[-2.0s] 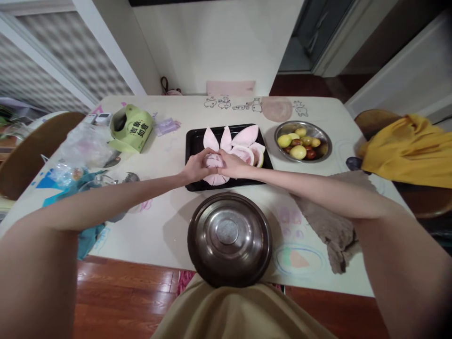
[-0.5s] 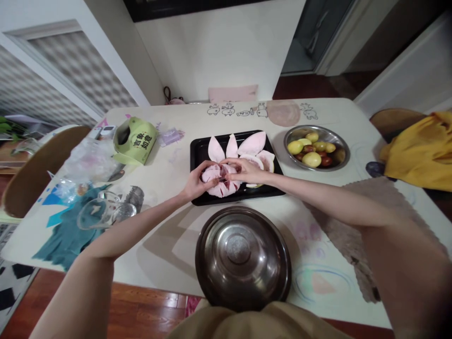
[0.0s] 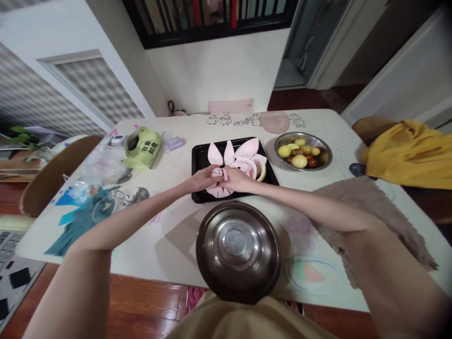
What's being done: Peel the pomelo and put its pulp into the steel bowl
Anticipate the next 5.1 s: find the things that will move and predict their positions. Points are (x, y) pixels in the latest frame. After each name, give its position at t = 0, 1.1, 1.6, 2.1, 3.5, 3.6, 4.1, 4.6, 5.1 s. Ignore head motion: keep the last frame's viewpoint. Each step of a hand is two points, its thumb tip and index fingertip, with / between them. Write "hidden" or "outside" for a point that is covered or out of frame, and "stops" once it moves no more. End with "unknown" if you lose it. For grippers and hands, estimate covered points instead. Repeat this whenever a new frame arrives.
peeled pink pomelo: (218, 177) (215, 184) (216, 184) (218, 178) (213, 179) (213, 179) (212, 175) (205, 178) (205, 162)
left hand: (222, 178)/(220, 168) (217, 184)/(223, 168) (217, 186)/(223, 169) (219, 182)/(221, 169) (214, 183)/(222, 167) (211, 181)/(219, 165) (218, 177)/(214, 162) (208, 181)/(212, 168) (206, 159)/(202, 154)
right hand: (219, 185)/(222, 175) (223, 188)/(214, 175) (225, 188)/(214, 177) (226, 185)/(215, 170) (232, 182)/(224, 168) (234, 181)/(227, 168) (233, 176)/(227, 164) (235, 176)/(227, 167) (231, 170)/(232, 159)

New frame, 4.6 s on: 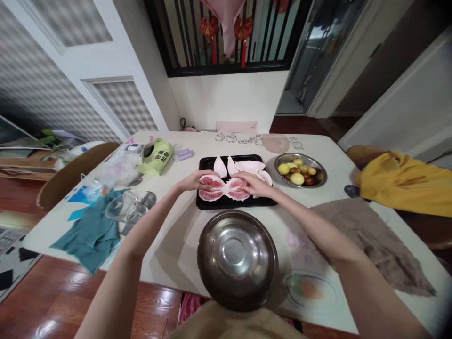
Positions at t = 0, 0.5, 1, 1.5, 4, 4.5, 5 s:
peeled pink pomelo: (210, 186) (212, 172) (215, 173) (219, 193) (221, 196) (229, 212) (228, 198)
pink pomelo half: (237, 189) (234, 180) (234, 184) (227, 184) stops
large steel bowl: (237, 260) (237, 260) (237, 260) (236, 259) (236, 244) stops
left hand: (214, 189)/(218, 178) (213, 169)/(210, 165) (218, 171)/(211, 162) (223, 191)/(210, 181) (224, 193)/(210, 185) (234, 210)/(228, 197) (234, 206)/(221, 185)
right hand: (238, 187)/(231, 179) (234, 182)/(236, 172) (237, 180)/(233, 177) (236, 230)/(240, 235) unknown

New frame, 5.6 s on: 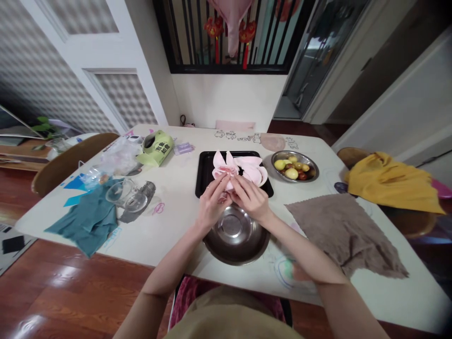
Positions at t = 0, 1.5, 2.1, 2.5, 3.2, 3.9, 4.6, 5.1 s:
peeled pink pomelo: (229, 182) (227, 169) (231, 175) (232, 202) (231, 205) (233, 200) (233, 201) (229, 206)
left hand: (228, 193)/(232, 177) (226, 166)/(230, 155) (234, 176)/(238, 163) (235, 205)/(240, 191) (232, 210)/(238, 198) (233, 203)/(237, 191) (232, 205)/(237, 194) (230, 214)/(234, 202)
right hand: (230, 192)/(226, 180) (230, 165)/(228, 155) (241, 176)/(236, 161) (239, 206)/(235, 195) (239, 220)/(233, 218) (238, 210)/(231, 199) (240, 213)/(234, 207) (237, 218)/(236, 220)

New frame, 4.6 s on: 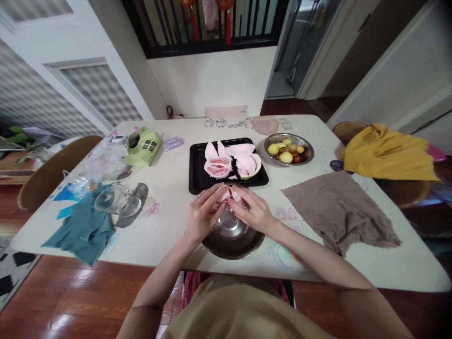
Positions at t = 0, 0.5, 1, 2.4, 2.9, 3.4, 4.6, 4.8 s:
peeled pink pomelo: (225, 196) (221, 202) (221, 199) (219, 200) (221, 195) (219, 191) (219, 208) (219, 205)
pink pomelo segment: hidden (236, 208) (235, 204) (234, 223) (238, 227) (243, 223) (233, 226) (234, 224)
left hand: (225, 200)/(228, 188) (223, 209)/(225, 198) (222, 205)/(225, 194) (223, 209)/(222, 200) (222, 206)/(218, 196) (217, 190)/(215, 182) (223, 212)/(231, 196) (222, 210)/(231, 195)
right hand: (234, 206)/(227, 202) (230, 213)/(229, 216) (229, 211)/(228, 209) (224, 231)/(224, 218) (228, 242)/(231, 230) (233, 216)/(230, 213) (227, 226)/(226, 216) (229, 224)/(228, 216)

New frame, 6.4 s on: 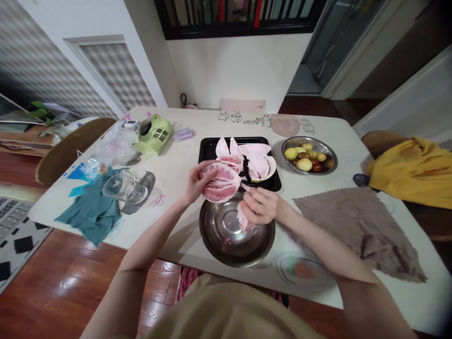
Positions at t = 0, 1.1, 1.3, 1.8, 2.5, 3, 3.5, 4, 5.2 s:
peeled pink pomelo: (220, 182) (209, 175) stops
pink pomelo segment: (246, 215) (242, 208) (243, 208) (234, 205) (227, 208) (231, 207) (232, 206) (231, 209) (232, 214)
left hand: (216, 169)/(217, 163) (213, 173)/(210, 164) (237, 199)/(242, 187) (238, 209)/(242, 194) (239, 217)/(240, 202) (235, 213)/(238, 199) (232, 209)/(241, 197) (237, 216)/(243, 203) (234, 219)/(246, 211)
right hand: (241, 206)/(242, 211) (246, 210)/(241, 202) (245, 210)/(245, 200) (236, 212)/(235, 198) (246, 217)/(240, 210) (250, 219)/(242, 208) (243, 219)/(245, 213) (244, 218)/(239, 217) (246, 227)/(236, 227)

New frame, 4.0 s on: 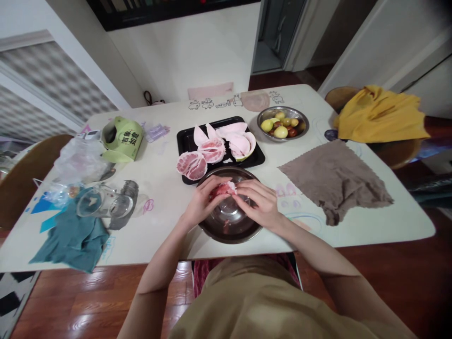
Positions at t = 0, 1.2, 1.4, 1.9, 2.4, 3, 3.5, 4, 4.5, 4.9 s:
pink pomelo segment: (222, 190) (224, 194) (225, 196) (217, 191) (209, 185) (221, 182) (232, 186) (227, 189) stops
left hand: (229, 196)/(232, 182) (227, 199)/(236, 187) (227, 200)/(234, 190) (221, 191)/(227, 183) (214, 183)/(216, 175) (226, 181)/(229, 173) (232, 186)/(239, 178) (231, 191)/(235, 182) stops
right hand: (236, 195)/(231, 195) (240, 203)/(230, 205) (242, 207)/(236, 204) (243, 200)/(238, 196) (241, 192)/(232, 191) (236, 187)/(238, 177) (243, 187)/(241, 188) (237, 191)/(235, 188) stops

